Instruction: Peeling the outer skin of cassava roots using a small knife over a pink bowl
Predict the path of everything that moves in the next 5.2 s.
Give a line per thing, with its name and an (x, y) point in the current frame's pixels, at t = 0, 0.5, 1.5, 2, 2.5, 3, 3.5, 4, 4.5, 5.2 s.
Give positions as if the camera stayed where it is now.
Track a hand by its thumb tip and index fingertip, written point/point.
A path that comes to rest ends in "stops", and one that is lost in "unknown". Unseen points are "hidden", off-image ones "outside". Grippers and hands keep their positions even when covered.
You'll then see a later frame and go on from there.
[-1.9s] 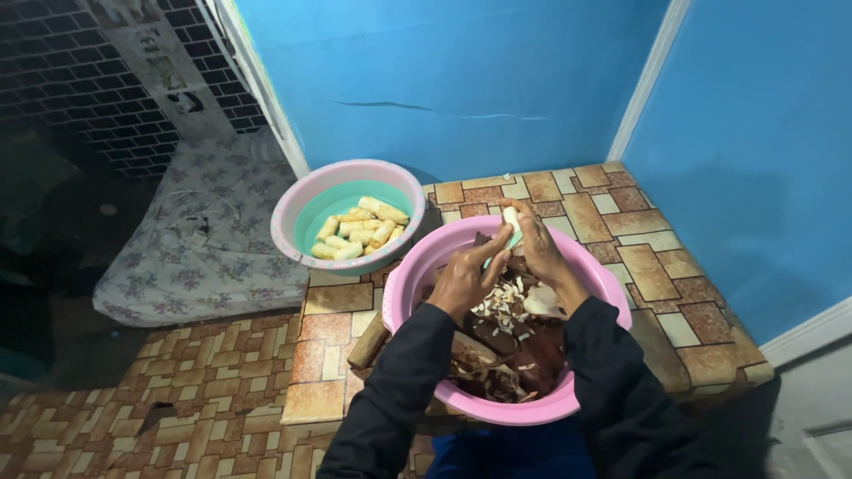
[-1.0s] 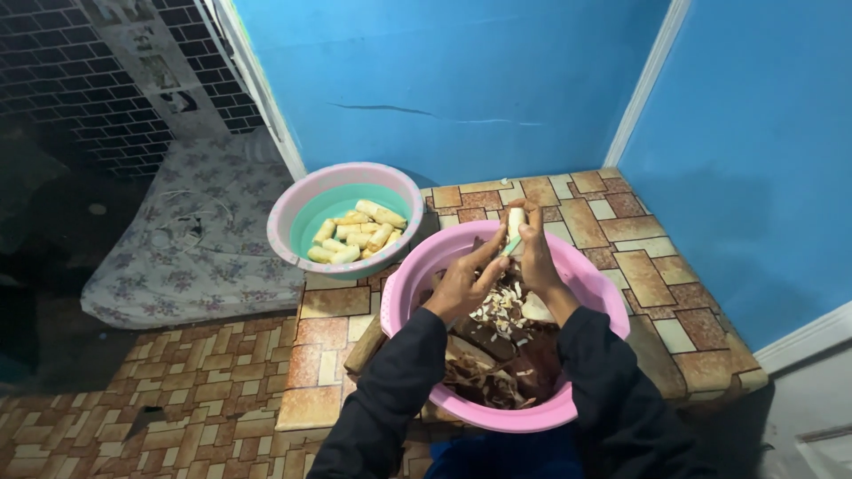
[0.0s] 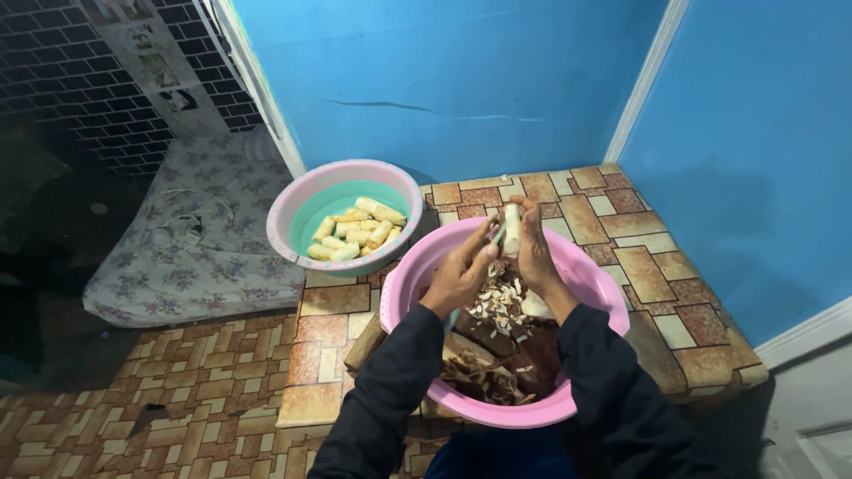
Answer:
white peeled cassava piece: (511, 229) (513, 233) (507, 236) (505, 238) (507, 243) (510, 236) (503, 242) (500, 247) (513, 236) (524, 227)
small mint-green knife: (491, 245) (499, 253) (491, 240) (494, 247) (489, 245) (477, 230) (488, 241) (487, 242) (487, 240) (503, 261)
left hand: (493, 248)/(493, 218) (506, 254)/(510, 218) (497, 245)/(505, 214) (498, 252)/(503, 218) (492, 252)/(498, 224) (484, 241)/(487, 209) (487, 251)/(488, 215) (491, 251)/(497, 220) (488, 246)/(494, 215) (505, 272)/(509, 232)
right hand: (535, 212)/(509, 198) (524, 219)/(513, 211) (527, 212)/(501, 210) (518, 221)/(500, 222) (506, 209)/(497, 218) (510, 206)/(493, 216) (506, 213)/(475, 221) (504, 213)/(487, 227) (525, 200)/(496, 211) (555, 200)/(519, 203)

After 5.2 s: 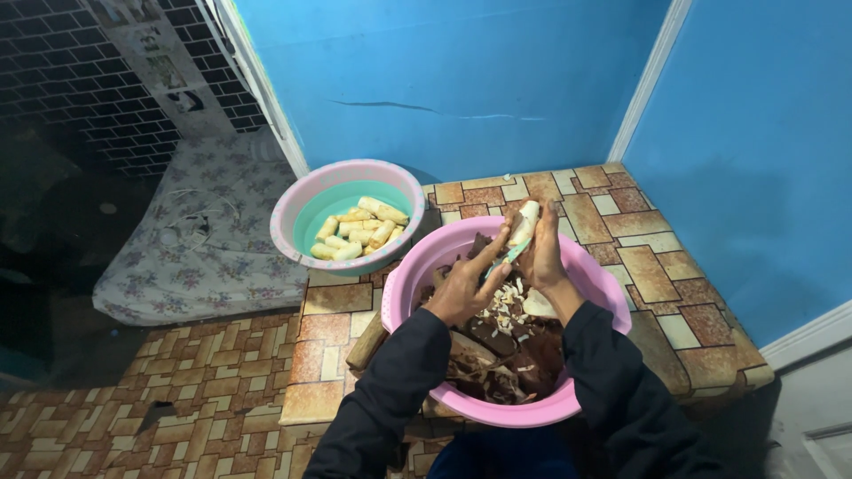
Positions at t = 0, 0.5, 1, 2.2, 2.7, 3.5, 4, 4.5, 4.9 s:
white peeled cassava piece: (524, 226) (523, 230) (523, 228) (515, 232) (509, 232) (509, 236) (504, 237) stops
small mint-green knife: (503, 261) (502, 250) (507, 261) (495, 249) (497, 254) (492, 246) (492, 247) (487, 242) (493, 249)
left hand: (506, 271)/(510, 232) (504, 257)/(513, 229) (512, 266)/(517, 222) (503, 253)/(509, 224) (503, 257)/(503, 221) (490, 253)/(497, 229) (493, 253)/(496, 222) (489, 247)/(495, 216) (494, 258)/(494, 224)
right hand: (555, 199)/(520, 202) (535, 209)/(526, 204) (550, 205)/(525, 200) (524, 213)/(515, 204) (527, 216)/(507, 213) (530, 208)/(506, 208) (510, 216)/(493, 210) (526, 215)/(499, 213) (509, 224)/(491, 222)

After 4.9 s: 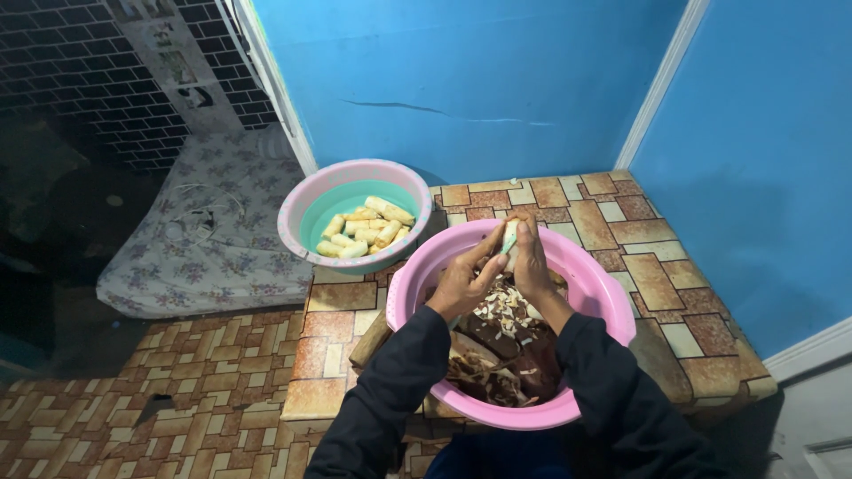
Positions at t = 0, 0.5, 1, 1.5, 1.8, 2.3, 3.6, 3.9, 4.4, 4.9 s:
white peeled cassava piece: (510, 243) (510, 249) (511, 246) (511, 251) (517, 247) (533, 230) (525, 235) (523, 231) (518, 242) (516, 234)
small mint-green knife: (501, 251) (496, 249) (497, 249) (495, 251) (496, 245) (504, 250) (508, 254) (507, 253) (500, 250) (486, 237)
left hand: (501, 261)/(503, 227) (497, 256)/(506, 228) (499, 255)/(504, 222) (502, 257)/(507, 226) (501, 251)/(509, 221) (505, 257)/(514, 228) (510, 260)/(519, 234) (502, 265)/(508, 230) (504, 257)/(510, 231) (487, 243)/(492, 213)
right hand: (518, 227)/(499, 225) (517, 217)/(505, 223) (524, 218)/(495, 222) (514, 216)/(493, 227) (515, 216)/(500, 227) (552, 208)/(537, 203) (541, 206)/(513, 207) (549, 210)/(517, 200) (517, 216)/(502, 210) (526, 214)/(509, 208)

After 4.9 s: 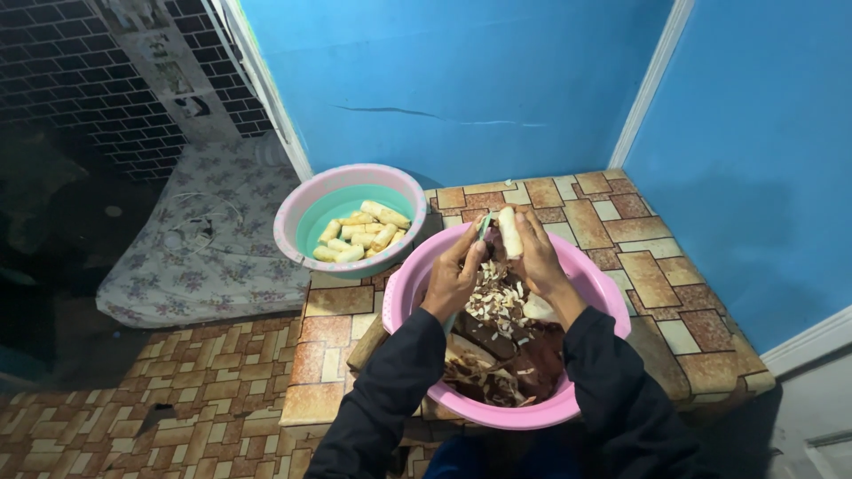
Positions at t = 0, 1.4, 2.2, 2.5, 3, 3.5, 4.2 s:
small mint-green knife: (479, 237) (496, 248) (494, 251) (490, 246) (491, 246) (502, 262) (503, 258)
left hand: (481, 242)/(485, 213) (495, 258)/(500, 229) (499, 256)/(499, 221) (492, 255)/(498, 227) (494, 252)/(500, 226) (507, 267)/(511, 227) (508, 260)/(513, 232)
right hand: (519, 213)/(503, 208) (518, 213)/(513, 218) (513, 221)/(497, 219) (511, 218)/(502, 220) (538, 204)/(508, 220) (542, 212)/(536, 204) (532, 218)/(535, 209)

